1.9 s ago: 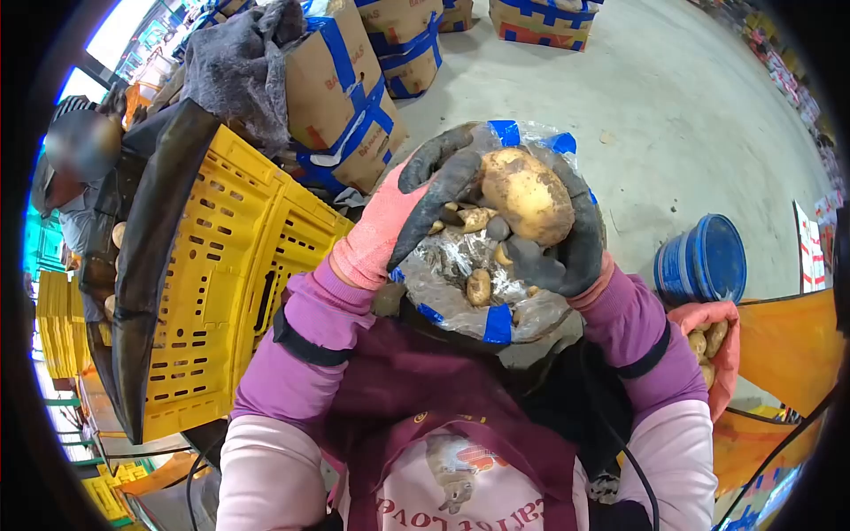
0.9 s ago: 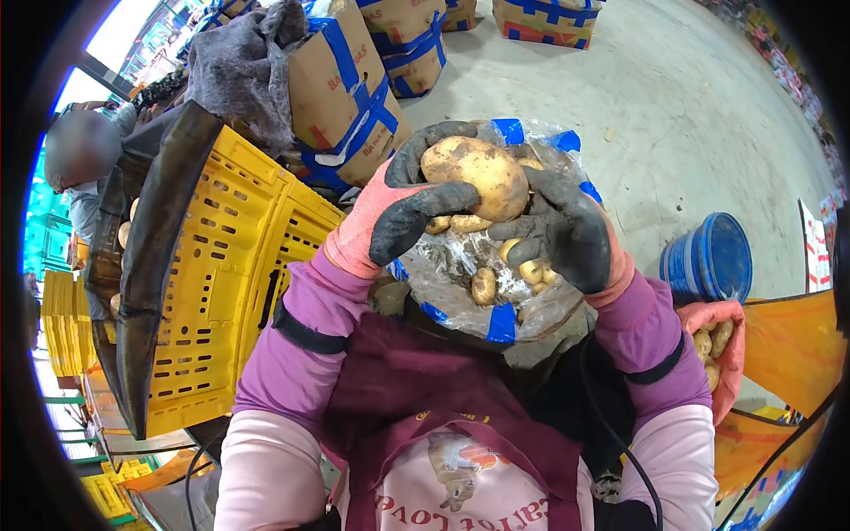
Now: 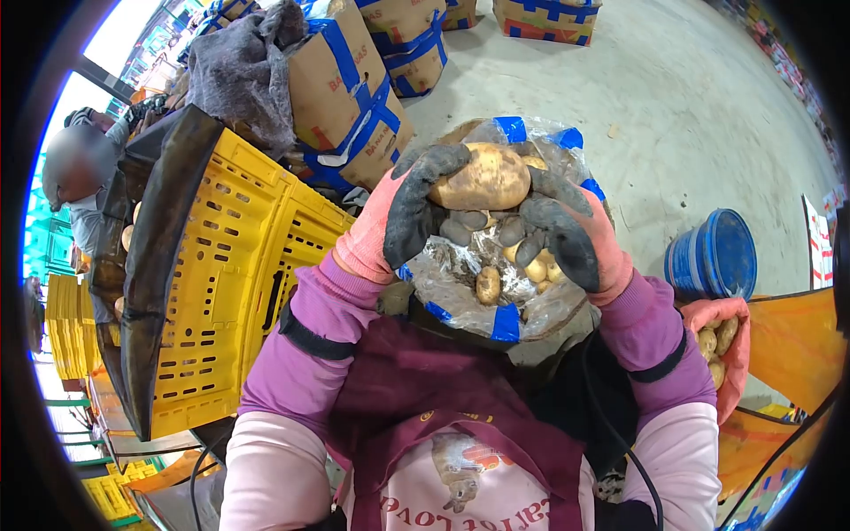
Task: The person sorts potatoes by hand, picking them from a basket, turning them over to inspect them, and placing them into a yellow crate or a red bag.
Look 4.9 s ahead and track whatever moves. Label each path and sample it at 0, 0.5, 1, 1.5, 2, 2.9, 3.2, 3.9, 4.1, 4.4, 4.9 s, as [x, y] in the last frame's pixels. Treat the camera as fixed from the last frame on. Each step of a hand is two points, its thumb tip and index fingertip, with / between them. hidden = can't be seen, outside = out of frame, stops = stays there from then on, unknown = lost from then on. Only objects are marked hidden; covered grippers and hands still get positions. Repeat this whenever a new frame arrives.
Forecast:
large dirt-patched potato: [479, 178] [490, 188] [404, 155] hidden hidden hidden hidden hidden hidden hidden hidden
large round pale potato: hidden hidden hidden hidden hidden [477, 202] [476, 199] [481, 204] [423, 191] [81, 178] hidden
left hand: [450, 158]/[471, 157] [476, 168]/[487, 160] [354, 158]/[424, 148] [140, 194]/[178, 139] [412, 197]/[403, 157] [381, 168]/[387, 151] [414, 189]/[423, 147] [480, 250]/[464, 150] [394, 204]/[429, 142] [65, 242]/[86, 145] [321, 152]/[331, 120]
right hand: [536, 197]/[508, 180] [525, 198]/[508, 178] [575, 173]/[522, 170] [545, 163]/[533, 161] [534, 248]/[534, 238] [473, 227]/[482, 177] [478, 252]/[489, 150] [530, 207]/[493, 206] [516, 219]/[486, 219] [511, 215]/[491, 211] [487, 271]/[494, 262]

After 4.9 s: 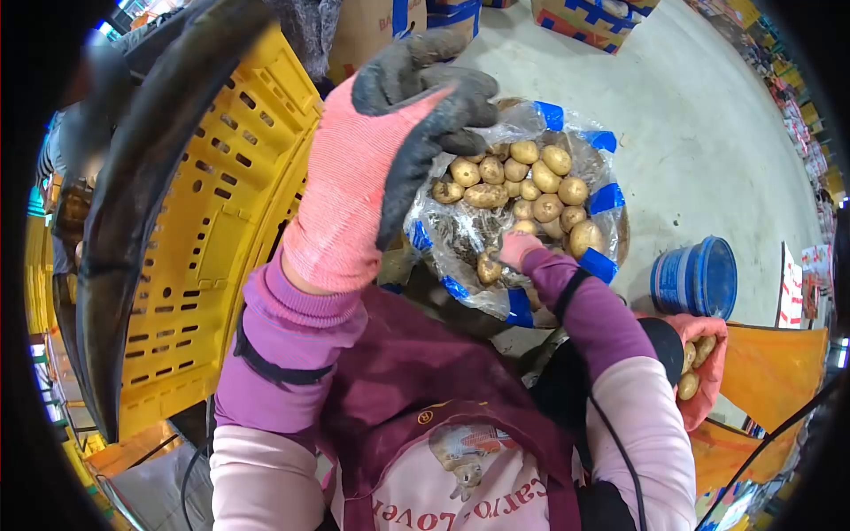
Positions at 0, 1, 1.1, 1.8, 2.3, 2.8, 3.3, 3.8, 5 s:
muddy oblong potato: [489, 267] [608, 216] [596, 215] [571, 191] [582, 177] [580, 180] [584, 177] [574, 171] [569, 176]
left hand: [470, 76]/[458, 47] [560, 228]/[568, 176] [535, 212]/[546, 166] [521, 143]/[520, 118] [525, 142]/[523, 125] [537, 159]/[542, 143] [551, 182]/[553, 152] [545, 183]/[539, 130] [555, 210]/[562, 129]
right hand: [498, 252]/[504, 243] [601, 264]/[609, 162] [591, 258]/[598, 167] [568, 238]/[585, 146] [614, 198]/[566, 156] [606, 195]/[567, 160] [588, 199]/[577, 166] [597, 169]/[549, 166] [618, 185]/[568, 181]

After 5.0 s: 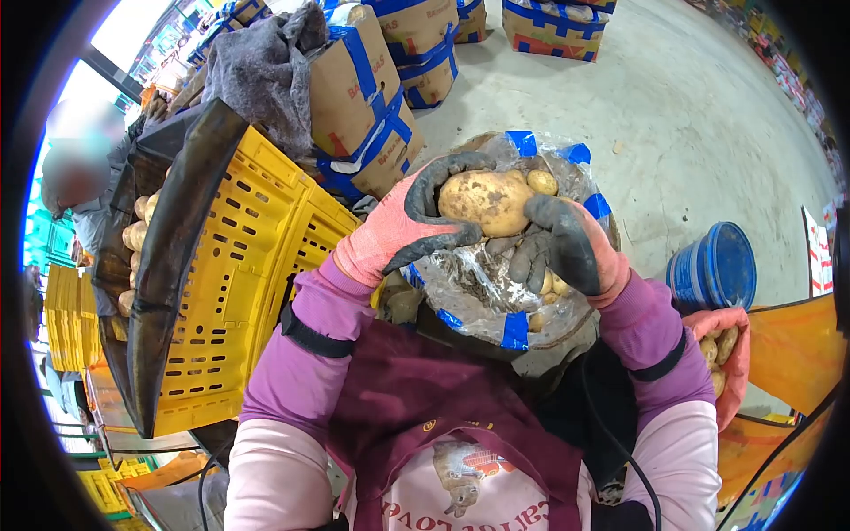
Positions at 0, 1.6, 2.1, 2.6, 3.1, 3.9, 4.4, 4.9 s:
muddy oblong potato: [486, 203] [490, 221] [97, 218] hidden hidden hidden hidden hidden
large speckled potato: hidden hidden hidden hidden [496, 304] [496, 266] [496, 207] [483, 210]
left hand: [478, 236]/[481, 162] [481, 255]/[477, 166] [119, 168]/[164, 110] [442, 227]/[431, 176] [455, 205]/[445, 173] [457, 211]/[445, 180] [481, 226]/[487, 182] [443, 196]/[468, 176]
right hand: [539, 198]/[498, 206] [529, 228]/[512, 205] [545, 204]/[524, 196] [499, 308]/[505, 300] [507, 274]/[515, 262] [494, 304]/[502, 289] [510, 208]/[510, 174] [531, 205]/[511, 186]

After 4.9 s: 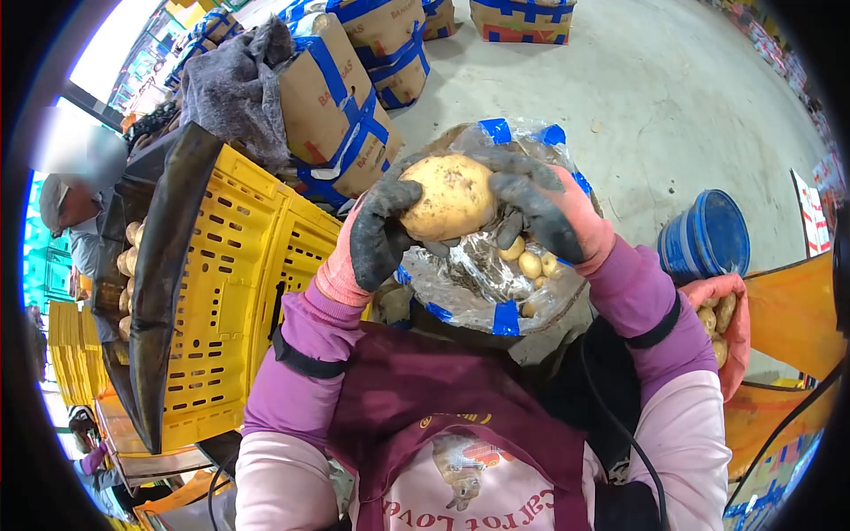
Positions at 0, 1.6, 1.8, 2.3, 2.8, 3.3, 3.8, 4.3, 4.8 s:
smooth oval yellow potato: hidden hidden hidden hidden hidden [454, 191] [465, 208] [457, 199] [458, 218]
right hand: [494, 188]/[476, 172] [515, 231]/[503, 211] [515, 229]/[504, 216] [533, 229]/[533, 221] [509, 251]/[509, 246] [460, 176]/[448, 192] [503, 207]/[465, 173] [481, 242]/[481, 169] [500, 221]/[492, 210]

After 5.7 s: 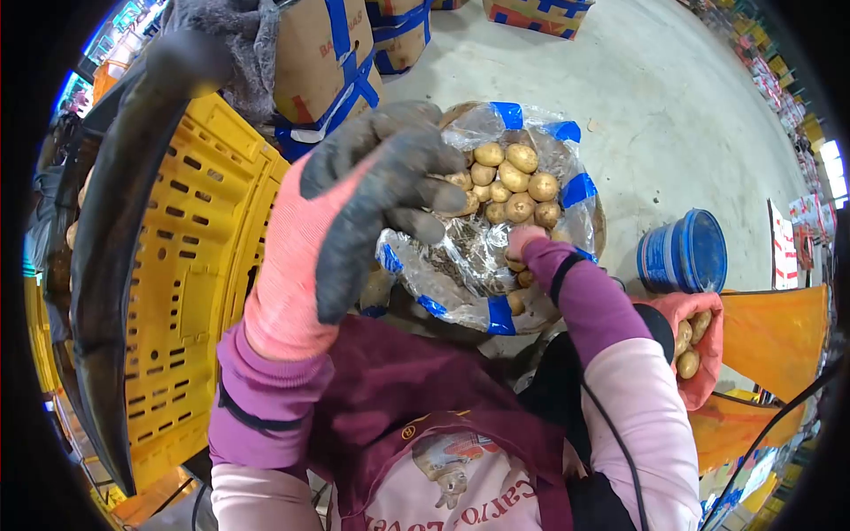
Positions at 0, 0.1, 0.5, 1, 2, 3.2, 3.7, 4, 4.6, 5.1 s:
small oval yellow potato: hidden hidden [459, 219] [561, 260] hidden hidden hidden hidden hidden hidden
oblong pale potato: hidden hidden hidden hidden hidden hidden hidden hidden [542, 232] [538, 200]
left hand: [408, 144]/[425, 120] [415, 153]/[422, 125] [403, 117]/[415, 106] [495, 283]/[496, 185] [89, 178]/[166, 74] [464, 239]/[466, 192] [475, 233]/[469, 182] [481, 231]/[481, 189] [535, 276]/[528, 190] [520, 253]/[533, 148]
right hand: [510, 250]/[516, 242] [506, 258]/[509, 250] [467, 241]/[473, 201] [542, 293]/[534, 182] [498, 251]/[506, 238] [528, 259]/[534, 246] [531, 266]/[533, 258] [526, 296]/[534, 281] [548, 288]/[553, 194] [593, 230]/[554, 174]

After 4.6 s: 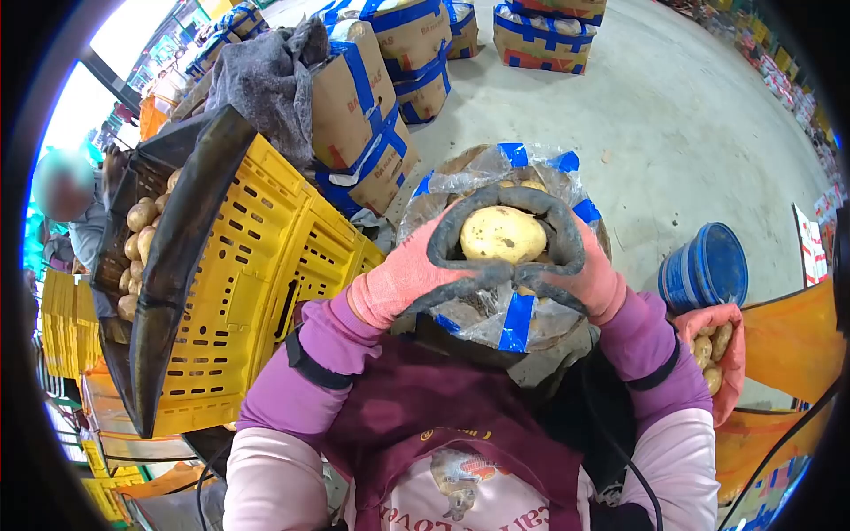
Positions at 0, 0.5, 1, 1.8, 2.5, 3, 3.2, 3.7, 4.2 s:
oblong pale potato: [503, 235] [499, 211] [489, 217] hidden hidden hidden hidden hidden hidden
large smooth yellow potato: hidden hidden hidden hidden hidden [497, 238] [519, 255] [502, 248] [107, 167]
left hand: [495, 267]/[495, 206] [491, 255]/[490, 172] [484, 258]/[475, 174] [291, 175]/[322, 146] [426, 222]/[426, 196] [439, 230]/[433, 202] [491, 301]/[484, 196] [492, 280]/[498, 201] [95, 217]/[133, 135]
right hand: [512, 280]/[509, 205] [546, 230]/[516, 191] [505, 252]/[511, 191] [521, 221]/[529, 218] [540, 292]/[537, 275] [512, 206]/[472, 228] [552, 205]/[485, 223] [529, 205]/[474, 219] [532, 189]/[487, 222]

